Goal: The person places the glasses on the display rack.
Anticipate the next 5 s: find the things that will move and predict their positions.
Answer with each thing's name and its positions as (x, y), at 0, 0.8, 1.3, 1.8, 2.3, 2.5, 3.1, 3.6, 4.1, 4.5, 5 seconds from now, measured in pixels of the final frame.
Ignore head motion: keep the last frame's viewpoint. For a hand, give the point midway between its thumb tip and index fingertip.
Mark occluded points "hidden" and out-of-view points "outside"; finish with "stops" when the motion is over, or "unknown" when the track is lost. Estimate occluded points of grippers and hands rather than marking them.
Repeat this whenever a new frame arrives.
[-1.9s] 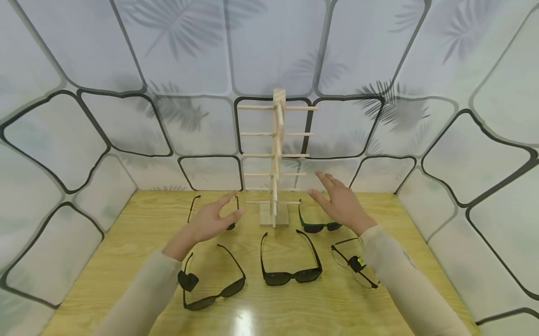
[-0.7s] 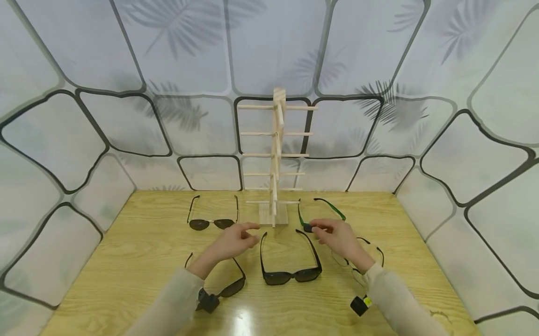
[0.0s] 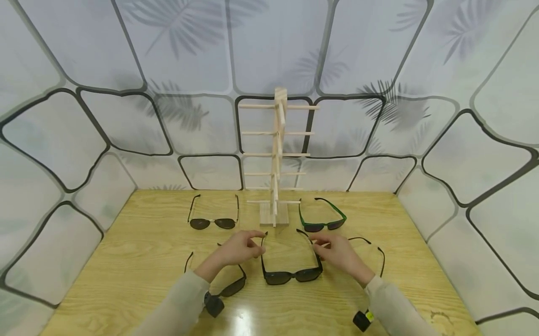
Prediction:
thick-framed black sunglasses: (293, 273) (293, 274) (291, 269) (287, 262) (281, 252) (280, 247) (277, 236) (277, 230) (276, 225) (275, 222) (275, 220)
left hand: (266, 242) (266, 251) (264, 246) (260, 236) (255, 225) (254, 222) (252, 213) (252, 209) (251, 206) stops
right hand: (310, 241) (309, 247) (309, 242) (305, 235) (301, 227) (301, 223) (299, 213) (298, 208) (297, 204) stops

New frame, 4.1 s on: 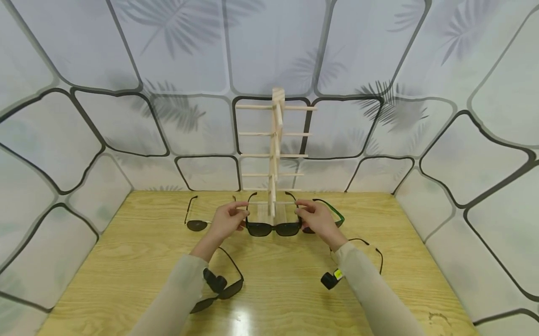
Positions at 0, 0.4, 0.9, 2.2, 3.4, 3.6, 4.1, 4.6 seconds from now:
left hand: (248, 207) (248, 205) (248, 204) (247, 205) (229, 220) (221, 226) (199, 245) (184, 260)
right hand: (295, 205) (294, 203) (295, 202) (294, 204) (300, 211) (293, 216) (273, 230) (256, 248)

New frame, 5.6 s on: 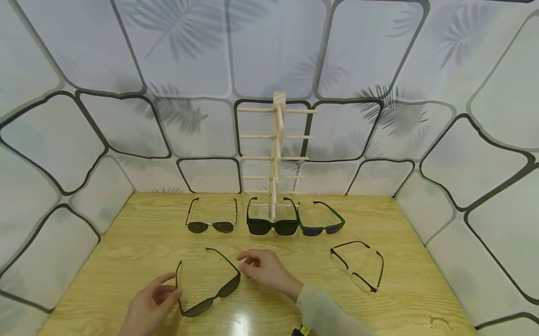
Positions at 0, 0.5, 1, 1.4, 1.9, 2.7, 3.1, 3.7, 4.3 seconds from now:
thin-armed dark sunglasses: (215, 296) (215, 296) (215, 296) (215, 297) (219, 292) (229, 273) (239, 265) (255, 249) (267, 237)
left hand: (181, 280) (182, 285) (182, 287) (183, 287) (187, 276) (201, 247) (212, 238) (229, 222) (241, 214)
right hand: (238, 262) (234, 267) (234, 268) (234, 269) (237, 264) (251, 248) (262, 242) (280, 231) (291, 219)

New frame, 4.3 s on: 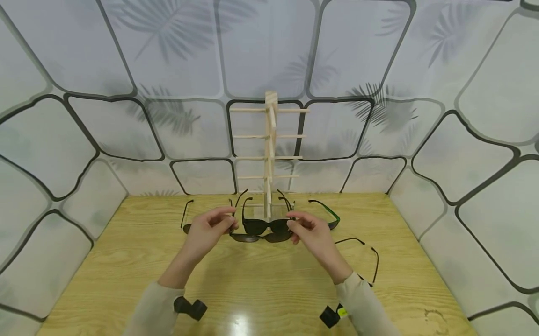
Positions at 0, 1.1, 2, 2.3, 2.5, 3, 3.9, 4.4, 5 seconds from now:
thin-armed dark sunglasses: (262, 236) (268, 217) (269, 211) stops
left hand: (236, 214) (243, 202) (245, 197) (245, 197) (245, 197) (245, 197) (243, 199) (237, 218) (277, 247)
right hand: (286, 219) (292, 201) (292, 197) (293, 197) (293, 197) (292, 197) (294, 198) (309, 207) (340, 226)

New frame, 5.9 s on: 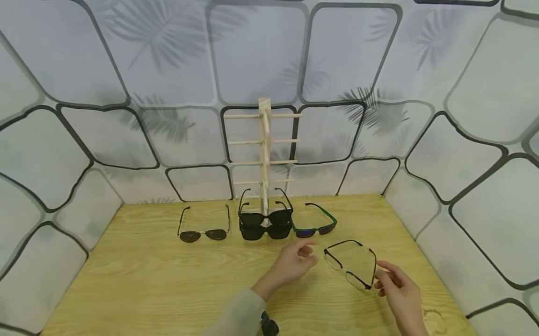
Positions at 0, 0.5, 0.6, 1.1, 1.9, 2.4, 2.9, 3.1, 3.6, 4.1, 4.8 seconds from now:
clear-lens eyeglasses: (344, 270) (344, 270) (344, 270) (344, 270) (345, 270) (346, 271) (354, 268) (353, 263) (338, 248) (316, 238) (293, 231)
left hand: (318, 250) (326, 248) (326, 248) (329, 250) (331, 250) (331, 252) (336, 251) (334, 246) (318, 233) (295, 230) (270, 225)
right hand: (377, 264) (380, 277) (379, 277) (376, 280) (370, 279) (373, 278) (383, 271) (383, 262) (366, 240) (345, 226) (322, 217)

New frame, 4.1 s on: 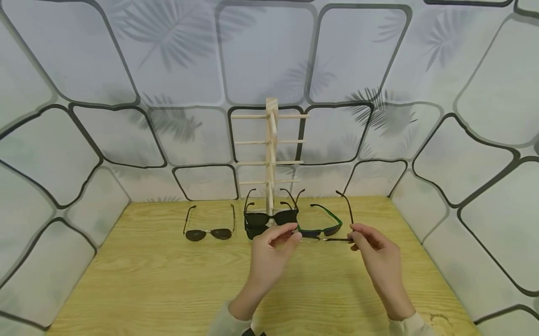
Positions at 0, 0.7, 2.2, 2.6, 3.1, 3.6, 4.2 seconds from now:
clear-lens eyeglasses: (322, 239) (298, 231) (272, 203) stops
left hand: (300, 230) (275, 225) (247, 201) stops
right hand: (351, 228) (328, 218) (296, 192) stops

